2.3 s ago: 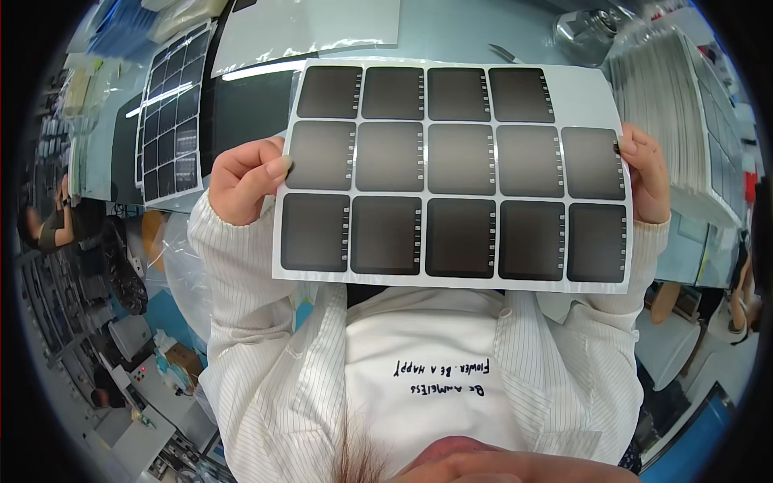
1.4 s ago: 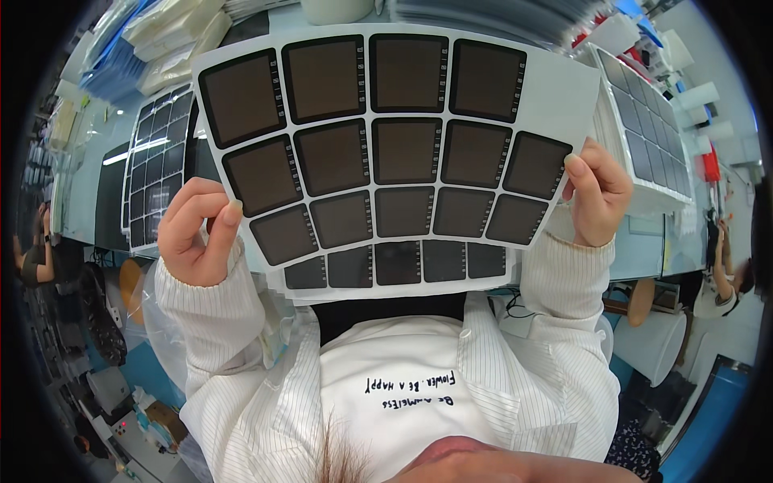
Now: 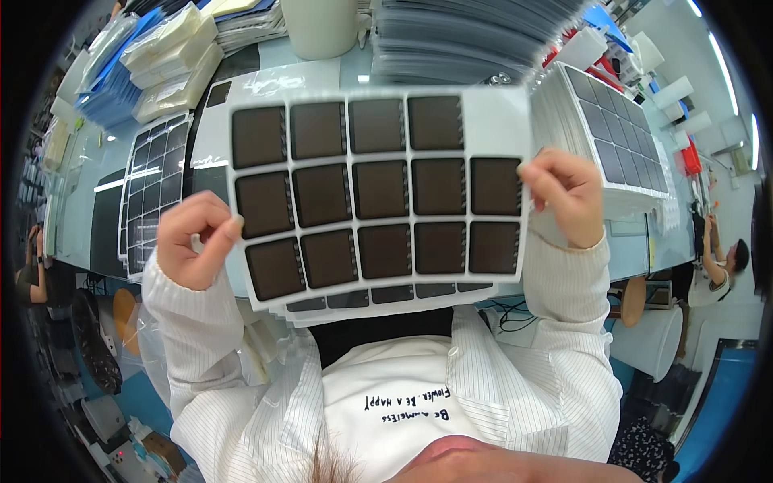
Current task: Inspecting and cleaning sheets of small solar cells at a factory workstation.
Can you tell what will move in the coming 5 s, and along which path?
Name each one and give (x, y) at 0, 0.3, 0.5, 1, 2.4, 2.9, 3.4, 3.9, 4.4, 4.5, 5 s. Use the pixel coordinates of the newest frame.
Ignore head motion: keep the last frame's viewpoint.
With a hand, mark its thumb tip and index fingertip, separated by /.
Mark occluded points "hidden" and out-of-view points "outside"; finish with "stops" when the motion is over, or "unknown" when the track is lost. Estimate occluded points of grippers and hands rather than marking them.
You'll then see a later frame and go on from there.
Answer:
white sheet of dark solar cells: (383, 193) (381, 234) (379, 233) (379, 233) (379, 233) (379, 233) (379, 233) (372, 234) stops
single dark square solar cell: (219, 93) (219, 93) (219, 93) (219, 93) (214, 87) (344, 57) (460, 172) (452, 175) (448, 181) stops
left hand: (233, 224)/(225, 235) (264, 253)/(255, 263) (255, 221)/(246, 224) (269, 122)/(244, 107) (275, 151)/(252, 126) (257, 145)/(240, 119) (247, 133)/(244, 118) (274, 227)/(271, 191) (270, 228)/(263, 192) stops
right hand: (530, 171)/(529, 185) (489, 209)/(497, 218) (501, 201)/(515, 207) (341, 130)/(365, 119) (225, 96)/(230, 92) (376, 47)/(367, 50) (491, 190)/(490, 177) (484, 197)/(485, 183) (483, 201)/(482, 187) (482, 201)/(481, 188) (505, 172)/(499, 141)

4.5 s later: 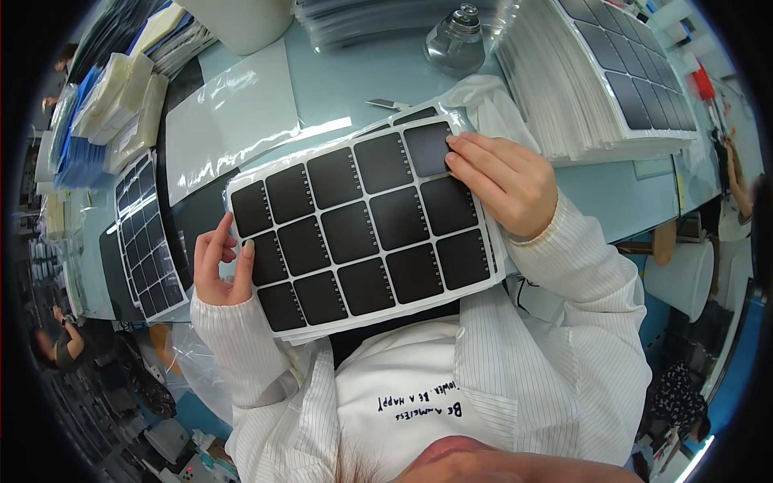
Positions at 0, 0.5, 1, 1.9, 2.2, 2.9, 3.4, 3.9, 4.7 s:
white sheet of dark solar cells: (353, 232) (350, 232) (348, 234) (390, 225) (391, 222) (353, 167) (443, 110) (614, 47) (600, 55)
white wiping cloth: (489, 107) (477, 109) (411, 150) (506, 106) stops
white sheet of solar cells with two gaps: hidden hidden hidden hidden hidden (378, 278) (378, 278) (378, 278) (391, 219)
left hand: (248, 250)/(230, 215) (248, 249)/(228, 216) (247, 252)/(225, 218) (268, 253)/(270, 268) (262, 263)/(261, 282) (184, 268)/(185, 281) (200, 204)/(199, 233) outside/(544, 22) (443, 145)/(444, 100)
right hand: (471, 169)/(465, 154) (498, 123)/(483, 87) (453, 155)/(431, 140) (511, 190)/(514, 196) (525, 189)/(529, 197) (594, 159)/(596, 164) (668, 150)/(665, 158) (698, 68)/(690, 68) (682, 70)/(676, 71)

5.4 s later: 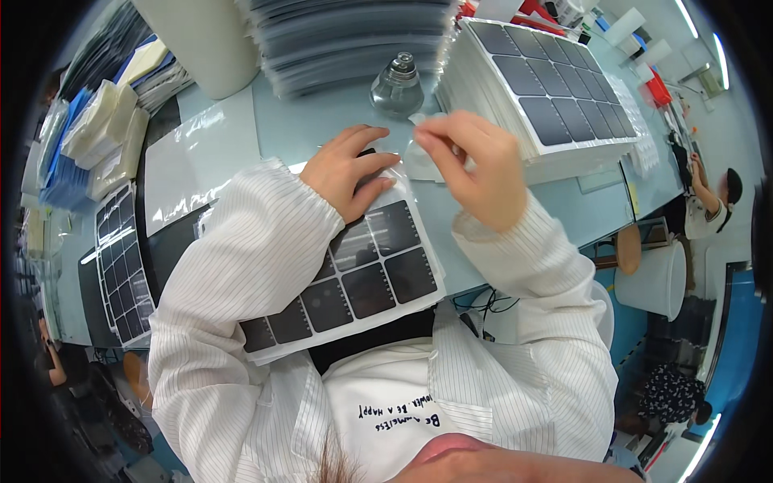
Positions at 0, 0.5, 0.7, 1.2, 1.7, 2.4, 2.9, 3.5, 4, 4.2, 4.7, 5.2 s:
white sheet of solar cells with two gaps: (332, 266) (330, 259) (332, 257) (330, 259) (323, 245) (323, 266) (321, 253) (321, 255) (305, 273) (305, 274) (311, 282) (321, 288)
clear plastic protective film: (338, 263) (336, 255) (338, 253) (336, 256) (344, 248) (218, 371) (211, 407) hidden hidden hidden hidden hidden
left hand: (386, 183)/(394, 159) (376, 182)/(381, 171) (373, 178)/(379, 169) (370, 174)/(372, 169) (328, 268)/(328, 261) (154, 402)/(148, 383) (192, 434)/(190, 436) (167, 346)/(167, 348) (202, 304)/(206, 319) (202, 309)/(205, 321) (197, 316)/(196, 333) (202, 318)/(202, 333)
right hand: (432, 141)/(429, 132) (398, 140)/(396, 165) (395, 141)/(392, 169) (389, 155)/(397, 175) (388, 159)/(403, 178) (397, 156)/(408, 170) (408, 147)/(410, 158) (422, 174)/(425, 182) (394, 219)/(406, 230) (393, 227)/(409, 239) (410, 222)/(427, 235) (428, 231)/(440, 242)

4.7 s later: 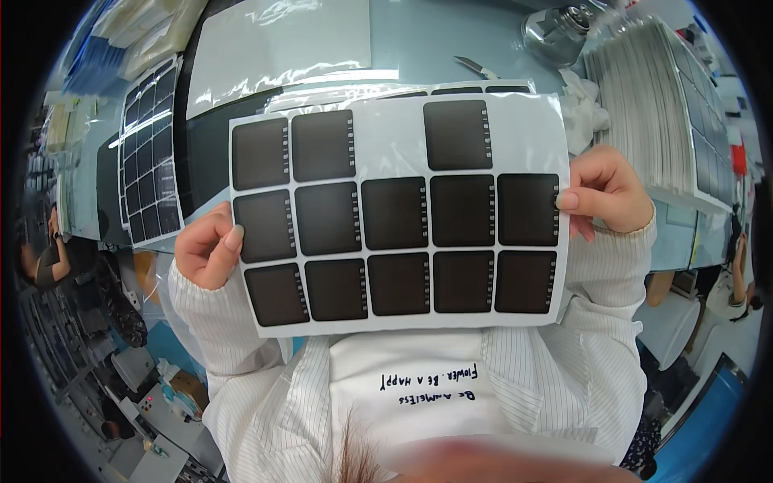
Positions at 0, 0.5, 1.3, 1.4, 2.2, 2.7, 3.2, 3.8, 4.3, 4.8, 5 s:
white wiping cloth: (582, 109) (582, 109) (582, 109) (582, 109) (582, 109) (582, 109) (582, 109) (582, 109) (571, 113) (564, 108) (567, 106)
white sheet of solar cells with two gaps: (395, 213) (405, 217) (406, 202) (405, 199) (412, 180) (421, 192) (424, 189) (419, 172) stops
left hand: (237, 231)/(230, 252) (243, 234)/(238, 252) (235, 212)/(234, 234) (230, 207)/(228, 229) (226, 183)/(233, 201) (246, 186)/(256, 209) (251, 194)/(258, 215) (271, 188)/(261, 206) (267, 185)/(262, 205) unknown
right hand: (562, 196)/(568, 215) (580, 215)/(580, 230) (582, 189)/(586, 212) (581, 186)/(582, 208) (580, 151)/(584, 183) (593, 146)/(590, 170) (597, 140)/(589, 158) (560, 157)/(572, 181) (585, 98)/(594, 94) (575, 97)/(585, 99) (569, 89)/(583, 98)

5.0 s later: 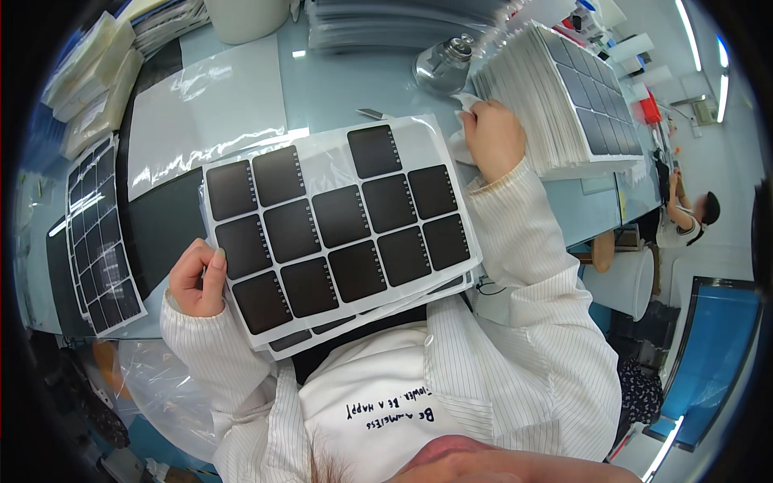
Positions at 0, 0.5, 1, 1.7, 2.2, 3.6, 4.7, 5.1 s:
white wiping cloth: (464, 127) (449, 117) (469, 101) (453, 151) (438, 195) (505, 134) (470, 94) (470, 94)
white sheet of solar cells with two gaps: (342, 217) (341, 218) (341, 218) (341, 219) (344, 211) (345, 215) (353, 215) (348, 189)
left hand: (220, 253)/(215, 274) (218, 254)/(213, 276) (220, 254)/(215, 273) (221, 240)/(226, 257) (218, 232)/(221, 243) (218, 235)/(224, 256) (240, 254)/(231, 270) (190, 267)/(184, 280)
right hand: (462, 112)/(477, 116) (495, 92)/(481, 93) (529, 58)/(496, 49) (488, 60)/(475, 39) (417, 179)/(398, 144) (503, 127)/(502, 104) (461, 162)/(465, 175) (522, 146)/(518, 155)

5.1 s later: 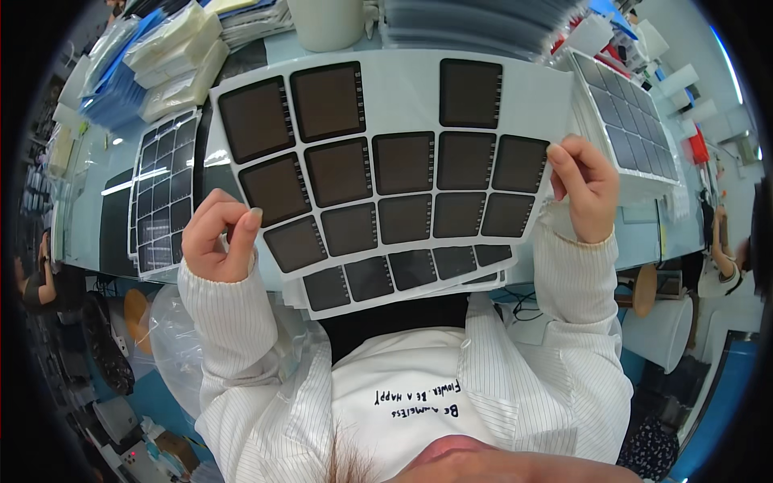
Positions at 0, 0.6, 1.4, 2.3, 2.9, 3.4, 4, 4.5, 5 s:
white sheet of solar cells with two gaps: (403, 163) (361, 138) (196, 189) (177, 195) stops
white sheet of dark solar cells: (405, 266) (405, 266) (405, 266) (399, 218) (422, 228) (436, 219) (400, 223) (405, 222) (408, 227)
clear plastic protective film: hidden hidden (398, 223) (398, 223) (398, 223) (409, 219) (250, 309) (213, 356) hidden
left hand: (260, 213)/(251, 224) (195, 216)/(189, 224) (141, 221)/(143, 232) (261, 198)/(255, 166) (467, 157)/(478, 128) (470, 154)/(481, 149) (193, 317)/(200, 322) (158, 378)/(160, 387) (235, 265)/(233, 265)
right hand: (552, 153)/(550, 161) (581, 123)/(571, 121) (245, 136)/(261, 145) (492, 165)/(486, 131) (487, 142)/(489, 137) (483, 133)/(476, 138) (485, 138)/(482, 144) (493, 135)/(491, 138) (511, 197)/(510, 204)

